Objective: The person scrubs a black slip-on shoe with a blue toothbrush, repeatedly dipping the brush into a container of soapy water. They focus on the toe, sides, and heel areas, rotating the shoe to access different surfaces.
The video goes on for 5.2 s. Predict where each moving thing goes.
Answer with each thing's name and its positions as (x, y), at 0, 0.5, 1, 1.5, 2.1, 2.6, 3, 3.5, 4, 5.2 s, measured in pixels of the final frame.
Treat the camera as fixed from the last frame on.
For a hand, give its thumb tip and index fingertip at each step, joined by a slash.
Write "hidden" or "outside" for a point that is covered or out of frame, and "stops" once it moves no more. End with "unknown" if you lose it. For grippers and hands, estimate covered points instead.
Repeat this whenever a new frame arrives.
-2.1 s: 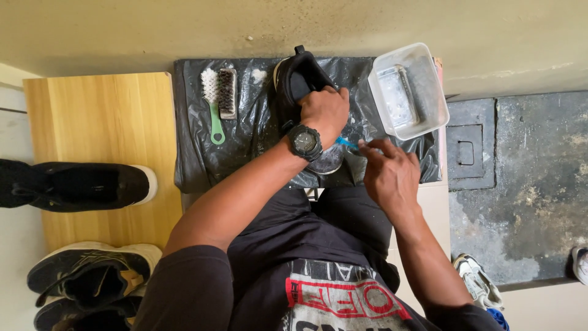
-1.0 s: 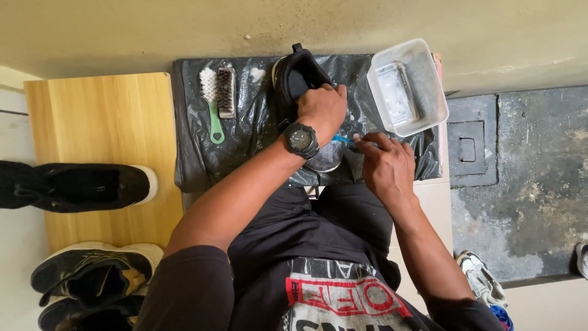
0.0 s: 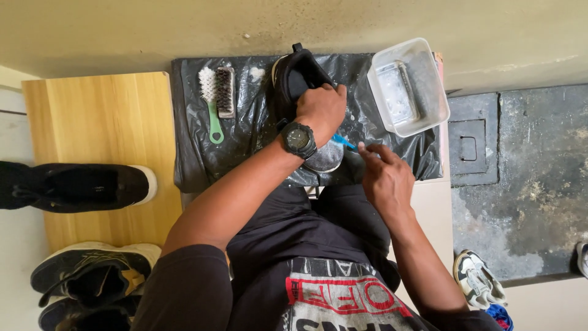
blue toothbrush: (352, 146) (351, 155) (353, 161) (347, 134) (351, 162) (349, 154) (344, 135) (346, 156) (347, 152) (349, 171)
right hand: (373, 160)/(358, 149) (372, 176)/(359, 160) (373, 177)/(362, 167) (365, 149)/(352, 135) (373, 177)/(358, 169) (374, 168)/(360, 161) (362, 149)/(349, 137) (370, 175)/(354, 161) (375, 165)/(357, 159) (369, 185)/(358, 178)

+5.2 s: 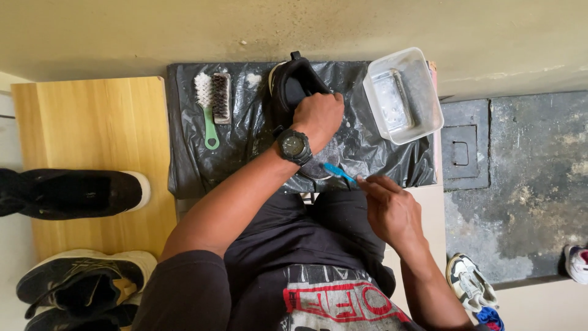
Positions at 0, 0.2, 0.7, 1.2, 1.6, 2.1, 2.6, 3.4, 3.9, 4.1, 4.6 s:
blue toothbrush: (347, 177) (343, 162) (342, 137) (345, 165) (348, 163) (344, 137) (343, 153) (346, 137) (418, 106) (413, 89) (411, 94)
left hand: (331, 105)/(329, 100) (330, 103)/(329, 98) (331, 104)/(329, 99) (331, 105)/(328, 102) (331, 104)/(328, 101) (330, 103)/(327, 100) (329, 103)/(327, 100) (328, 101)/(328, 94) (329, 103)/(323, 87) (322, 100)/(315, 104) (315, 104)/(312, 107)
right hand: (367, 192)/(356, 184) (367, 174)/(354, 167) (357, 145)/(346, 137) (366, 179)/(354, 172) (369, 176)/(358, 172) (358, 147)/(349, 138) (360, 167)/(349, 158) (360, 147)/(351, 138) (434, 129)/(429, 112) (431, 108)/(420, 97) (428, 112)/(421, 112)

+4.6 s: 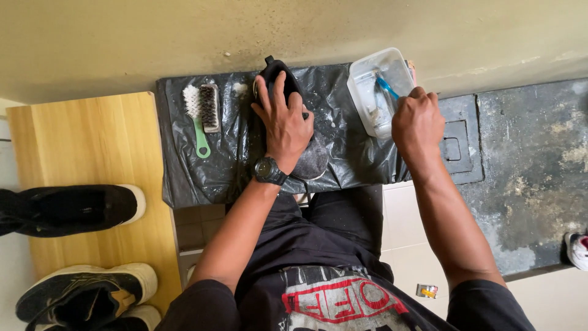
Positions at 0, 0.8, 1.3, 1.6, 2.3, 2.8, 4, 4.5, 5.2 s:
blue toothbrush: (392, 93) (384, 89) (376, 109) (389, 126) (394, 109) (396, 101) (326, 151) (329, 150) (339, 143)
left hand: (300, 108)/(297, 111) (298, 109)/(293, 107) (298, 110)/(291, 108) (298, 111)/(291, 108) (297, 111)/(291, 108) (297, 112)/(290, 109) (289, 114)/(285, 115) (290, 113)/(287, 114) (292, 129)/(286, 113)
right hand: (410, 109)/(403, 109) (399, 104)/(390, 103) (388, 115)/(383, 113) (412, 123)/(398, 129) (414, 112)/(406, 116) (414, 107)/(410, 109) (340, 167)/(334, 155) (344, 163)/(337, 156) (347, 160)/(346, 145)

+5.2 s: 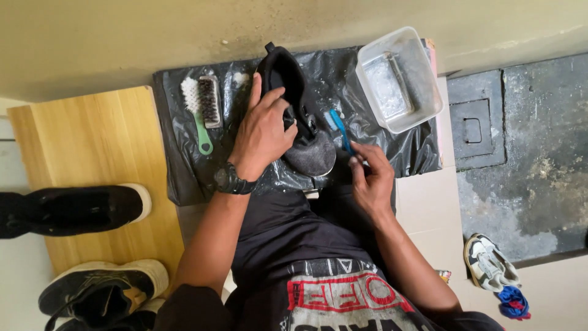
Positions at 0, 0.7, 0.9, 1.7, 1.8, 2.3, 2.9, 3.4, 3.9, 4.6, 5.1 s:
black slip-on shoe: (294, 111) (300, 113) (301, 113) (303, 114) (302, 113) (297, 112) (302, 115) (302, 126) stops
blue toothbrush: (345, 138) (345, 140) (345, 144) (359, 132) (361, 124) (322, 147) (376, 127) (408, 85) (401, 91) (320, 147) (316, 148)
left hand: (294, 125)/(287, 107) (347, 164)/(336, 164) (346, 185)/(347, 180) (293, 123)/(283, 132) (293, 124)/(289, 133) (279, 125)/(275, 110) (289, 130)/(293, 114) (298, 146)/(301, 146) (296, 142)/(297, 129) (313, 157)/(312, 122) (314, 163)/(314, 123)
right hand: (354, 156)/(353, 141) (326, 174)/(366, 141) (334, 172)/(367, 142) (338, 160)/(380, 127) (341, 154)/(377, 122) (324, 176)/(332, 148) (375, 164)/(389, 133) (424, 107)/(412, 101) (420, 111)/(410, 100) (340, 173)/(329, 155) (340, 177)/(328, 158)

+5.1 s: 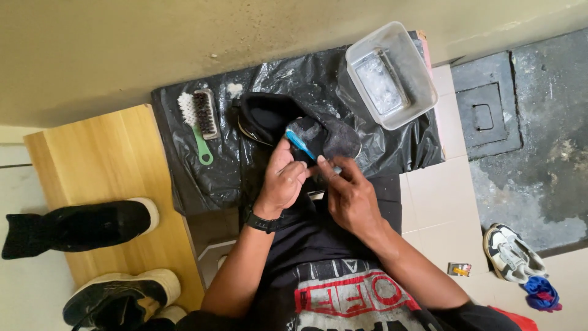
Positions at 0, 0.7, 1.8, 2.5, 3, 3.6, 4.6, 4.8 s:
blue toothbrush: (307, 151) (316, 136) (336, 137) (333, 141) (310, 148) (336, 148) (317, 161) (332, 154)
left hand: (308, 165)/(305, 125) (306, 168)/(302, 122) (303, 173)/(300, 124) (284, 141)/(303, 133) (286, 142)/(305, 134) (276, 137)/(302, 129) stops
right hand: (334, 177)/(319, 160) (337, 165)/(325, 144) (349, 166)/(342, 147) (353, 169)/(342, 149) (333, 174)/(321, 157) (354, 182)/(345, 157) (337, 187)/(328, 168) (348, 181)/(339, 163)

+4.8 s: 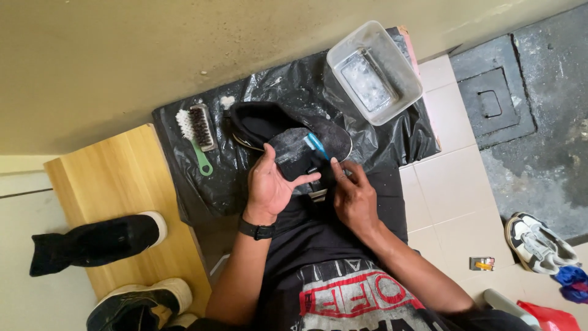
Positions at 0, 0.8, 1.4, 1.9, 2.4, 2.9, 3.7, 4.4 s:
blue toothbrush: (324, 154) (310, 159) (384, 70) (357, 71) (375, 100) (388, 76) (393, 99) (389, 98)
left hand: (264, 142)/(289, 137) (279, 146)/(287, 140) (296, 155)/(292, 131) (294, 151)/(293, 130) (274, 149)/(290, 141) (272, 144)/(276, 161) (270, 144)/(277, 162) (271, 148)/(289, 142)
right hand: (343, 179)/(332, 161) (330, 184)/(319, 166) (405, 96)/(391, 82) (376, 86)/(364, 82) (407, 100)/(395, 106) (417, 71)/(395, 78) (423, 93)/(400, 98) (414, 99)/(404, 105)

